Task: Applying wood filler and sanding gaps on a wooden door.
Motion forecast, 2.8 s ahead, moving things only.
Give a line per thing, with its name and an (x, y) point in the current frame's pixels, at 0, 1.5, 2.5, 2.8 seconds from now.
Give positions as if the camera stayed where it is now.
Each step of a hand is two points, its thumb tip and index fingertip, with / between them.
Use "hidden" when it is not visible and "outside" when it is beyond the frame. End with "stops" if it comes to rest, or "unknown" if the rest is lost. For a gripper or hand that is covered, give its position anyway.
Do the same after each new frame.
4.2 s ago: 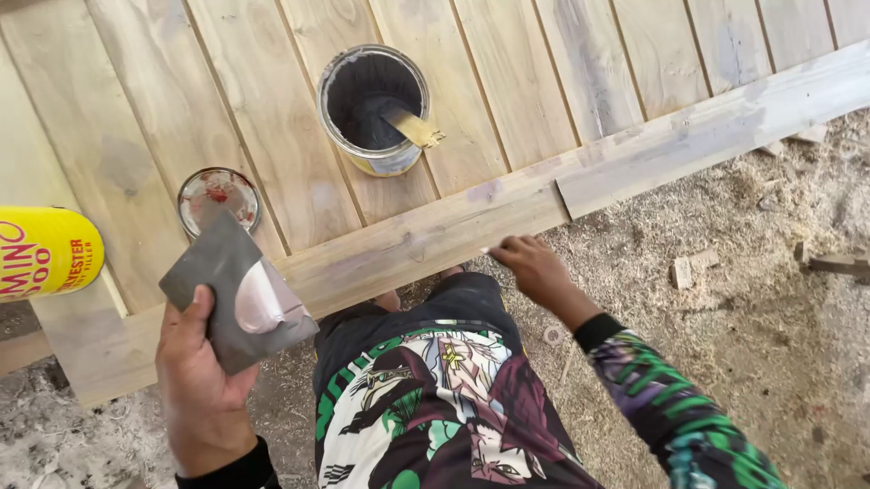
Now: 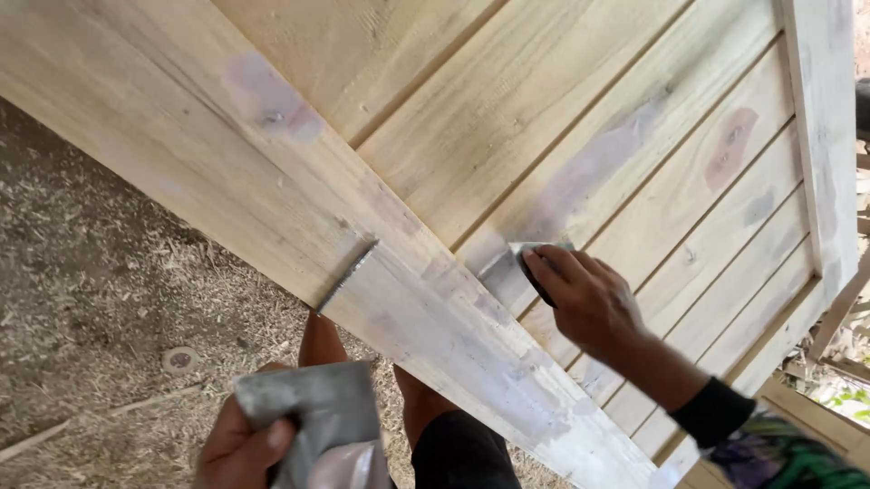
large gray metal scraper with pink filler: (315, 428) (501, 308) (227, 375) (218, 384)
small dark putty scraper: (538, 269) (607, 322) (621, 201) (584, 223)
left hand: (294, 428)/(312, 381) (483, 296)/(486, 268) (186, 410)/(174, 380) (181, 413)/(168, 382)
right hand: (563, 269)/(536, 245) (626, 358)/(581, 357) (627, 210)/(615, 211) (606, 231)/(584, 244)

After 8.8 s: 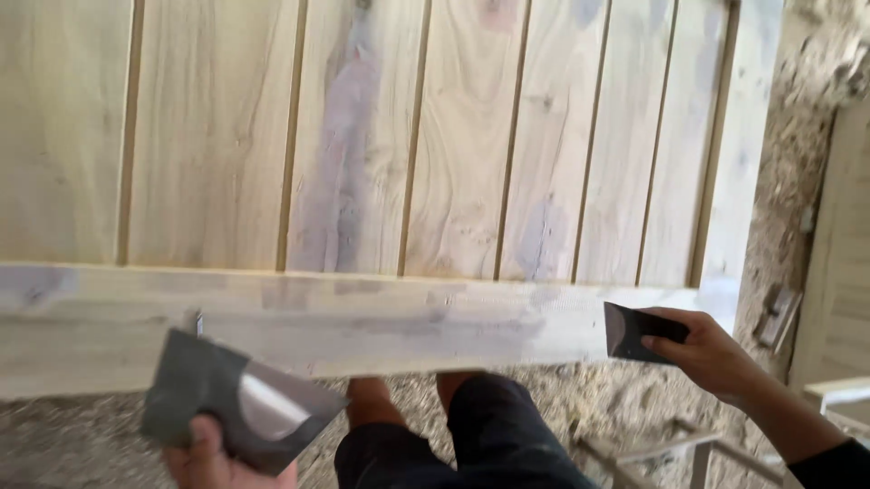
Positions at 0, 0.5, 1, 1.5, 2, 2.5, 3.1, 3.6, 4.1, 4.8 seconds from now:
large gray metal scraper with pink filler: hidden (187, 467) (309, 457) (318, 456) outside outside outside outside outside outside
small dark putty scraper: (643, 334) (448, 239) (420, 240) (449, 239) (437, 185) (489, 264) (434, 255) (481, 251) (436, 264) (617, 364)
right hand: (647, 340)/(634, 319) (468, 266)/(437, 261) (440, 260)/(406, 263) (467, 267)/(439, 266) (469, 190)/(433, 194) (512, 252)/(478, 268) (458, 255)/(419, 259) (500, 240)/(467, 257) (459, 257)/(427, 262) (642, 379)/(604, 359)

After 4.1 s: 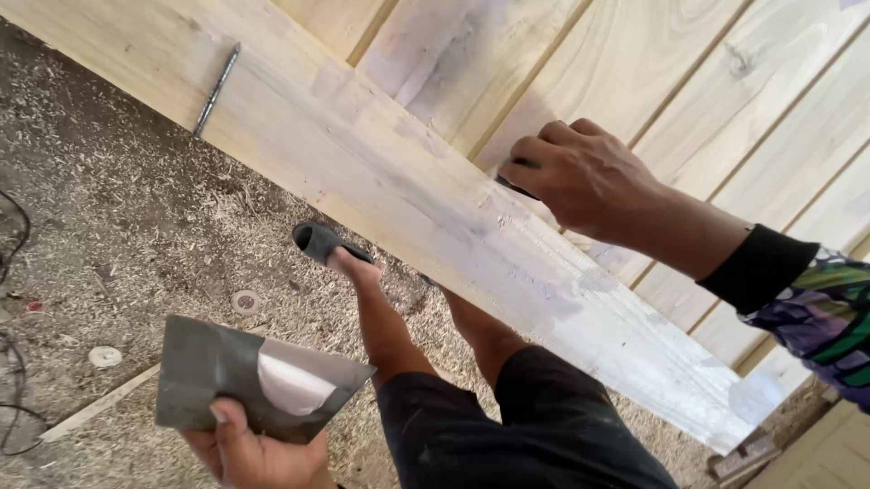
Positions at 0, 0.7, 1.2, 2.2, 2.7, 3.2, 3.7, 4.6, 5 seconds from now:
large gray metal scraper with pink filler: (256, 382) outside hidden hidden hidden hidden hidden hidden hidden
small dark putty scraper: (521, 178) (655, 399) (554, 336) (437, 221) (414, 316) outside outside hidden outside
left hand: (225, 402)/(194, 380) outside unknown
right hand: (551, 184)/(511, 170) (675, 431)/(642, 386) (506, 363)/(541, 317) (391, 226)/(408, 225) (413, 321)/(436, 293) outside outside unknown

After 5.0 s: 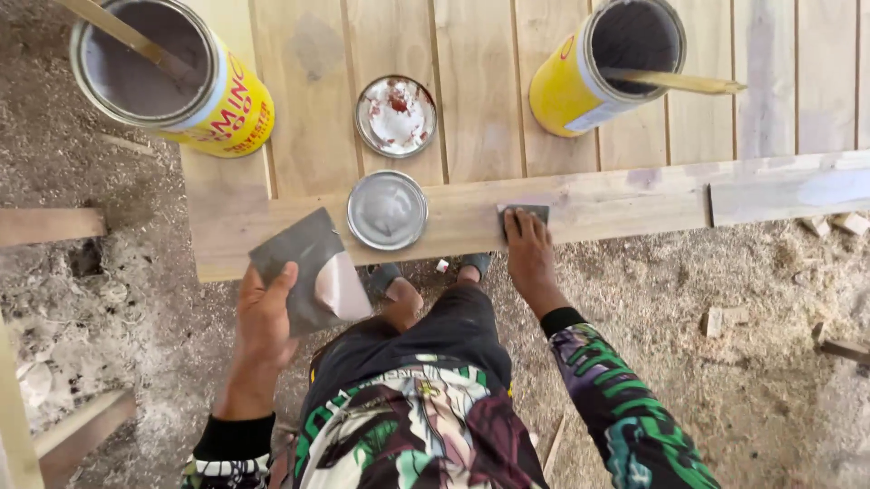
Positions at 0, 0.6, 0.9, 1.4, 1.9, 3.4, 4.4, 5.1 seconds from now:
large gray metal scraper with pink filler: (311, 273) (279, 297) (245, 304) (254, 313) (238, 329) (780, 311) outside outside
small dark putty scraper: (523, 220) (551, 194) (485, 229) hidden hidden outside outside outside
left hand: (291, 265)/(290, 242) (257, 293)/(253, 266) (225, 303)/(221, 277) (232, 308)/(226, 284) (213, 328)/(207, 305) (767, 283)/(760, 265) outside outside
right hand: (518, 242)/(508, 212) (528, 211)/(545, 198) (455, 217)/(466, 210) (561, 216)/(569, 202) (470, 214)/(484, 196) outside outside outside

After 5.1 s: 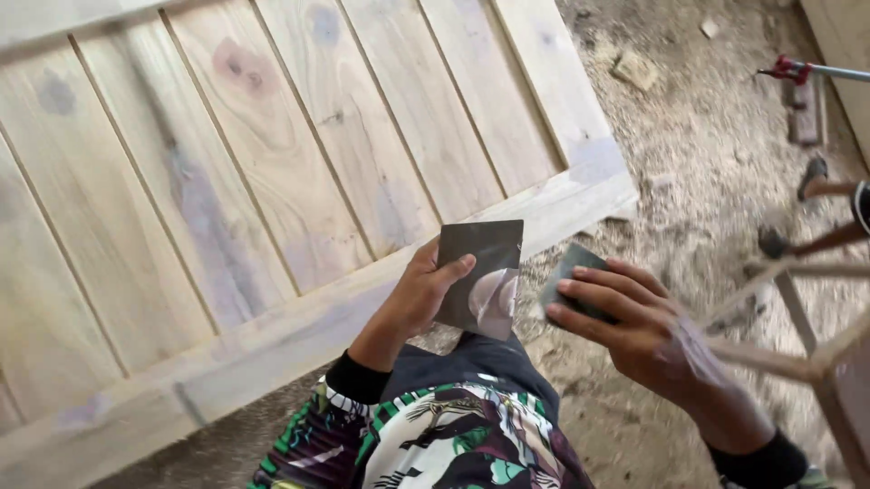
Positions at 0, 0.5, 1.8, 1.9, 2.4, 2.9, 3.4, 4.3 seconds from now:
large gray metal scraper with pink filler: (480, 276) (510, 216) (430, 388) (435, 391) (409, 448) outside outside outside
small dark putty scraper: (576, 283) (641, 152) (545, 127) (520, 132) (520, 163) (461, 175) (431, 188) (389, 240)
left hand: (468, 256)/(477, 242) (501, 211)/(493, 194) (421, 401)/(393, 393) (424, 406)/(397, 398) (402, 468)/(374, 462) outside outside outside
right hand: (596, 310)/(555, 298) (651, 165)/(624, 170) (569, 118)/(542, 131) (542, 124)/(516, 137) (535, 160)/(509, 170) (473, 178)/(451, 188) (448, 191)/(435, 187) (415, 240)/(387, 253)

